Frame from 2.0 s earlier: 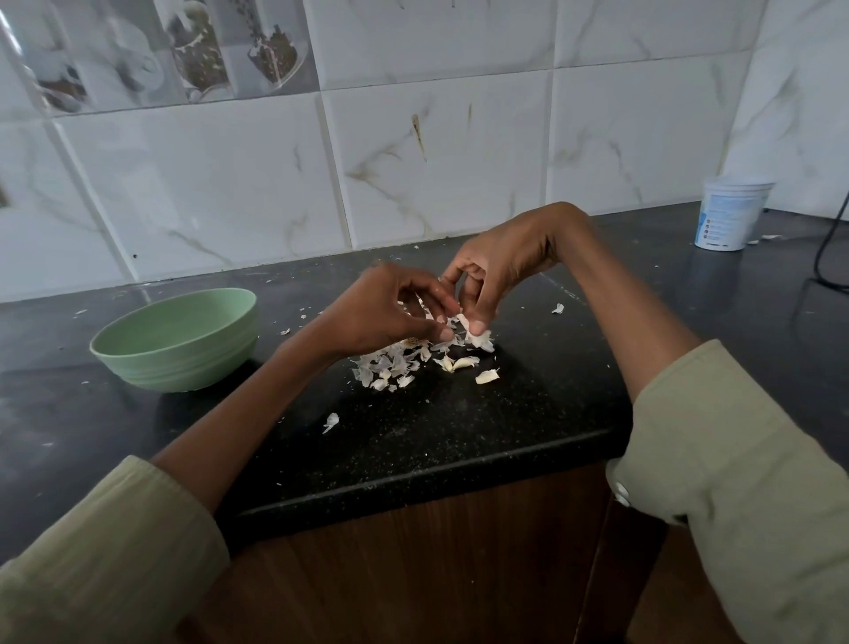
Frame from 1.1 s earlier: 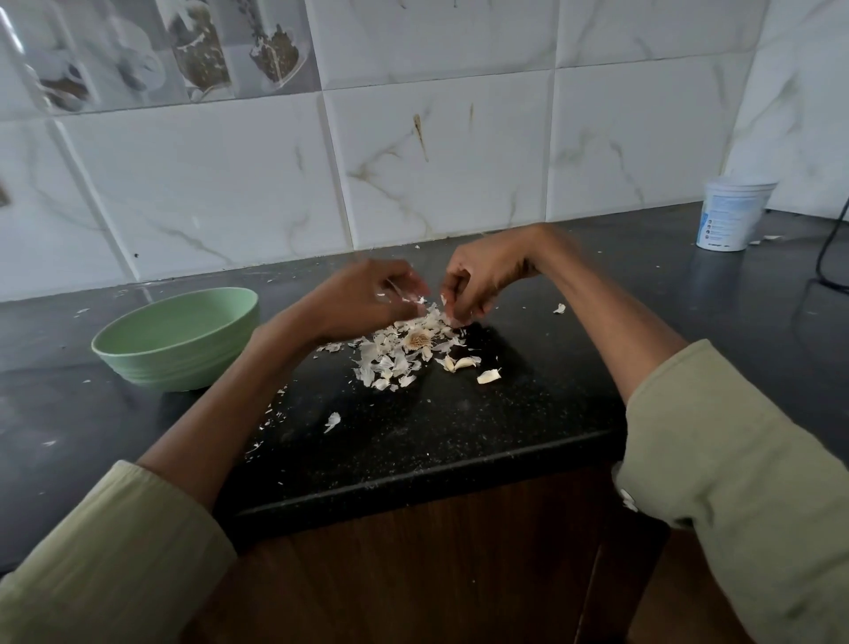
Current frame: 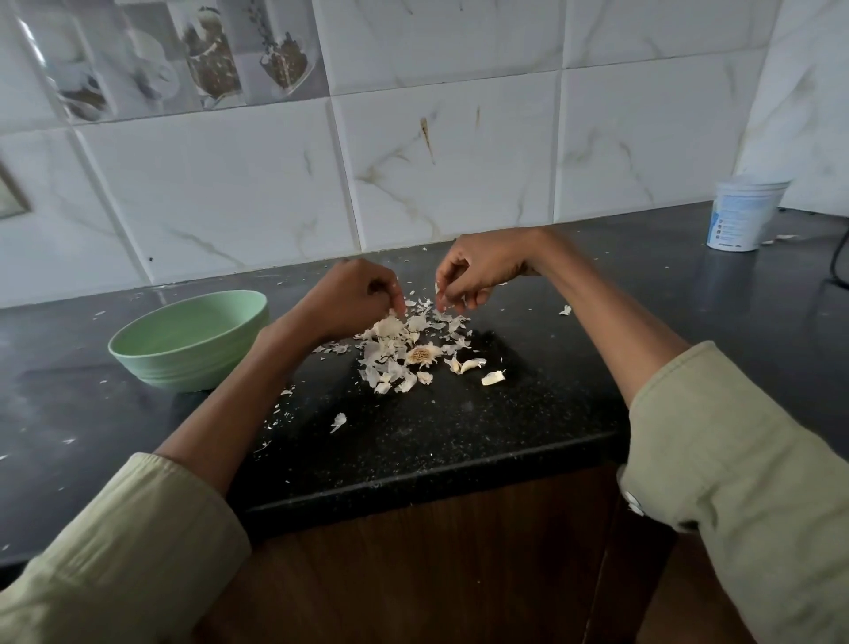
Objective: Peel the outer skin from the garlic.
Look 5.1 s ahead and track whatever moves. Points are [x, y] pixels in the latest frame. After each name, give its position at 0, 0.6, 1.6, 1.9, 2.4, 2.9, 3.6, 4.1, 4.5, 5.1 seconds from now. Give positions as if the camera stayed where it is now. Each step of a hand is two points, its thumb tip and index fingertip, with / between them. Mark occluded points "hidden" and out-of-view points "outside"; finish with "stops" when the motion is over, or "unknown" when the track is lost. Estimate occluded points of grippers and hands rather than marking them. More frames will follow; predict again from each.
pile of papery garlic skins: [406, 348] [406, 348] [406, 348] [403, 322] [390, 336] [387, 330] stops
left hand: [378, 296]/[398, 314] [383, 324]/[399, 321] [391, 258]/[401, 263] [440, 327]/[455, 340] [404, 296]/[412, 306] [428, 321]/[426, 306] [424, 280]/[412, 310] [417, 287]/[410, 300] [428, 292]/[416, 285] [403, 272]/[410, 282]
right hand: [443, 301]/[442, 304] [415, 314]/[417, 305] [410, 279]/[414, 277] [414, 292]/[419, 290] [426, 296]/[428, 294] [438, 306]/[436, 305] [444, 322]/[430, 331] [455, 310]/[430, 301] [421, 274]/[423, 259] [416, 270]/[417, 264]

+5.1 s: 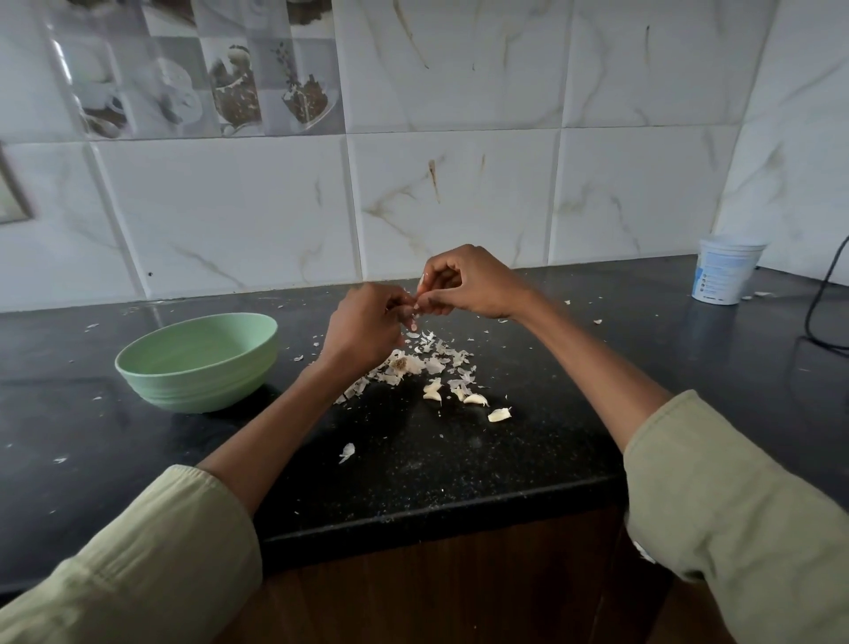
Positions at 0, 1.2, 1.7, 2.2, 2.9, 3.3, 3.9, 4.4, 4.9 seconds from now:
small garlic clove: [415, 304] [406, 280] [402, 271] [408, 271] [414, 266] [414, 258] [407, 275] [403, 269] [399, 263]
left hand: [411, 305]/[418, 315] [407, 281]/[402, 284] [397, 269]/[398, 283] [406, 272]/[403, 312] [410, 275]/[409, 288] [404, 306]/[403, 309] [404, 280]/[404, 285] [399, 285]/[406, 297] [393, 273]/[400, 293]
right hand: [424, 304]/[426, 298] [415, 277]/[412, 280] [408, 268]/[417, 287] [414, 270]/[424, 301] [415, 267]/[416, 296] [415, 259]/[419, 288] [409, 263]/[416, 296] [411, 271]/[425, 300] [403, 264]/[420, 295]

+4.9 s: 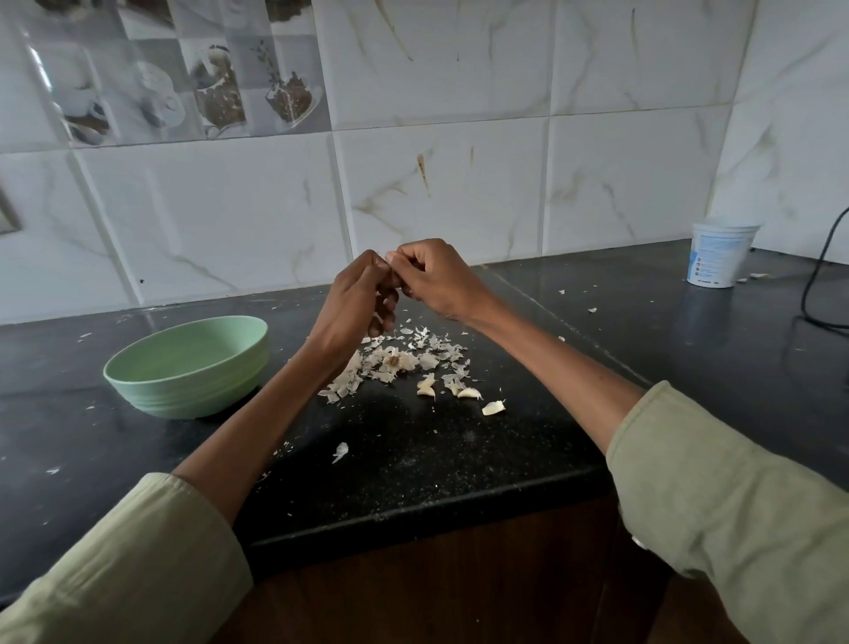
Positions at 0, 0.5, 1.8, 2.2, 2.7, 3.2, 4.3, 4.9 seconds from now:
small garlic clove: [389, 259] [399, 279] hidden hidden hidden hidden hidden hidden
small garlic clove: [427, 382] [427, 382] [427, 382] [422, 385] [424, 360] [451, 327] [412, 288] [418, 279]
left hand: [382, 269]/[390, 289] [378, 282]/[369, 307] [392, 278]/[393, 302] [395, 329]/[416, 303] [410, 303]/[407, 320] [411, 295]/[402, 338] [410, 292]/[401, 290] [411, 307]/[409, 299]
right hand: [393, 259]/[411, 290] [397, 274]/[418, 307] [436, 342]/[427, 338] [432, 381]/[420, 377] [427, 357]/[426, 356] [449, 318]/[450, 323] [431, 307]/[417, 285] [426, 281]/[426, 273]

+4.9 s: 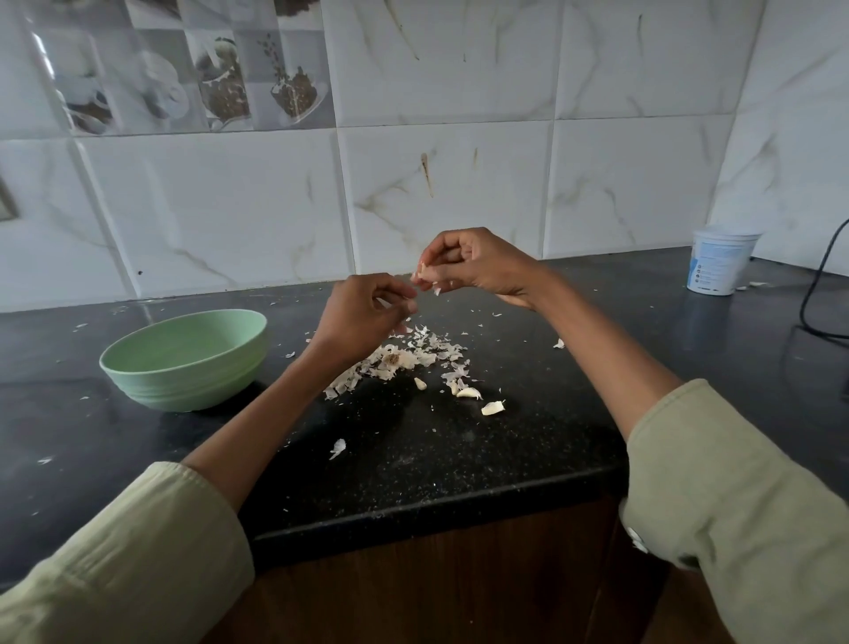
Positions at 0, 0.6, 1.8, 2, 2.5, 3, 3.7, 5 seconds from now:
small garlic clove: [419, 277] hidden [396, 272] stops
left hand: [412, 305]/[410, 298] [397, 309]/[406, 303] [389, 267]/[395, 284] [384, 267]/[395, 284] [380, 268]/[384, 282] [397, 269]/[396, 282] [390, 267]/[395, 280] [381, 267]/[387, 276]
right hand: [428, 280]/[428, 272] [441, 300]/[443, 294] [404, 278]/[404, 272] [400, 273]/[402, 273] [407, 277]/[400, 271] [407, 273]/[406, 268] [407, 270]/[400, 271] [414, 256]/[412, 282]

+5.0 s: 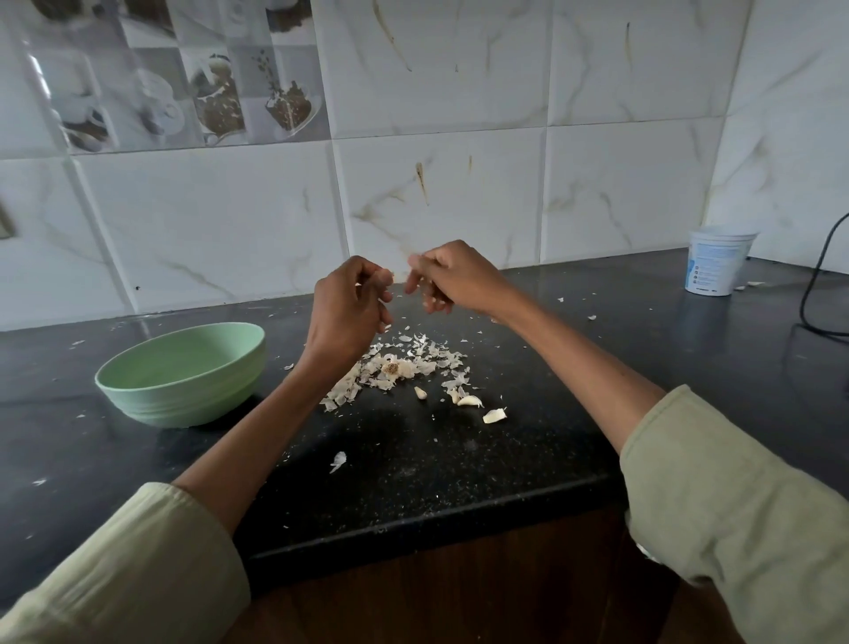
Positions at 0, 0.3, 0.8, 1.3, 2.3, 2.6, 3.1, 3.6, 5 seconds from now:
left hand: [378, 276]/[384, 285] [381, 279]/[383, 295] [378, 283]/[385, 299] [381, 284]/[385, 285] [392, 271]/[386, 282] [373, 276]/[390, 293] [399, 273]/[390, 271] [388, 278]/[383, 275] [388, 293]/[385, 283]
right hand: [411, 264]/[410, 290] [392, 300]/[398, 286] [396, 290]/[397, 277] [398, 286]/[400, 276] [400, 276]/[395, 268] [409, 270]/[401, 258] [405, 279]/[402, 266] [394, 282]/[391, 267] [400, 287]/[399, 279]

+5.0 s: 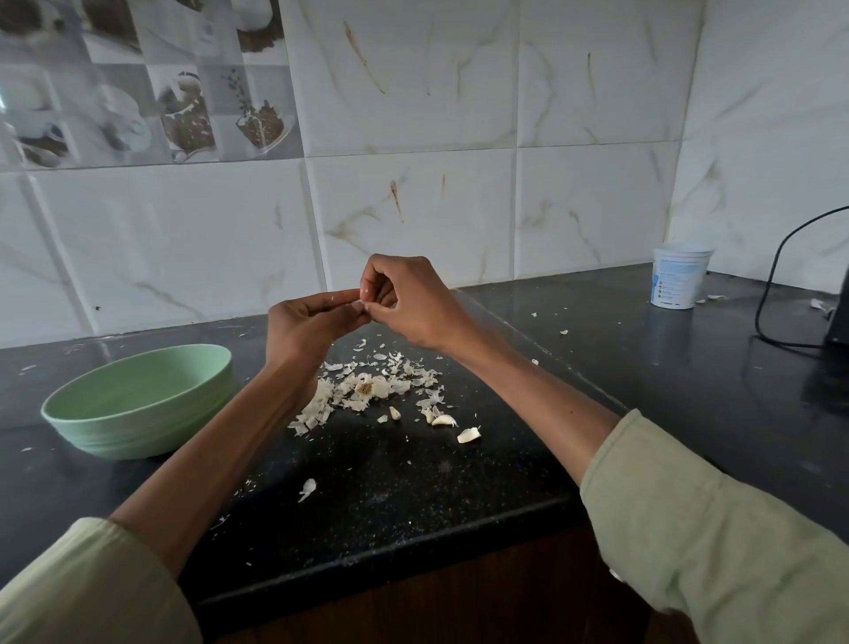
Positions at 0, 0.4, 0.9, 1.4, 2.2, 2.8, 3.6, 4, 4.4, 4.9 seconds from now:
small garlic clove: [394, 413] [394, 413] [394, 413] [394, 413] [394, 413] [394, 413] [378, 312] [373, 313] [387, 315] [379, 310]
left hand: [361, 312]/[358, 301] [360, 311]/[359, 302] [357, 305]/[361, 299] [335, 288]/[348, 299] [197, 349]/[223, 359] [245, 325]/[279, 334] [377, 325]/[379, 325] [388, 320]/[369, 317] [400, 338]/[383, 327] [383, 311]/[371, 309]
right hand: [373, 305]/[372, 298] [377, 306]/[369, 304] [372, 309]/[372, 301] [352, 305]/[362, 299] [359, 326]/[384, 345] [405, 402]/[390, 397] [387, 313]/[388, 314] [384, 310]/[381, 313] [387, 314]/[389, 308] [387, 292]/[383, 298]

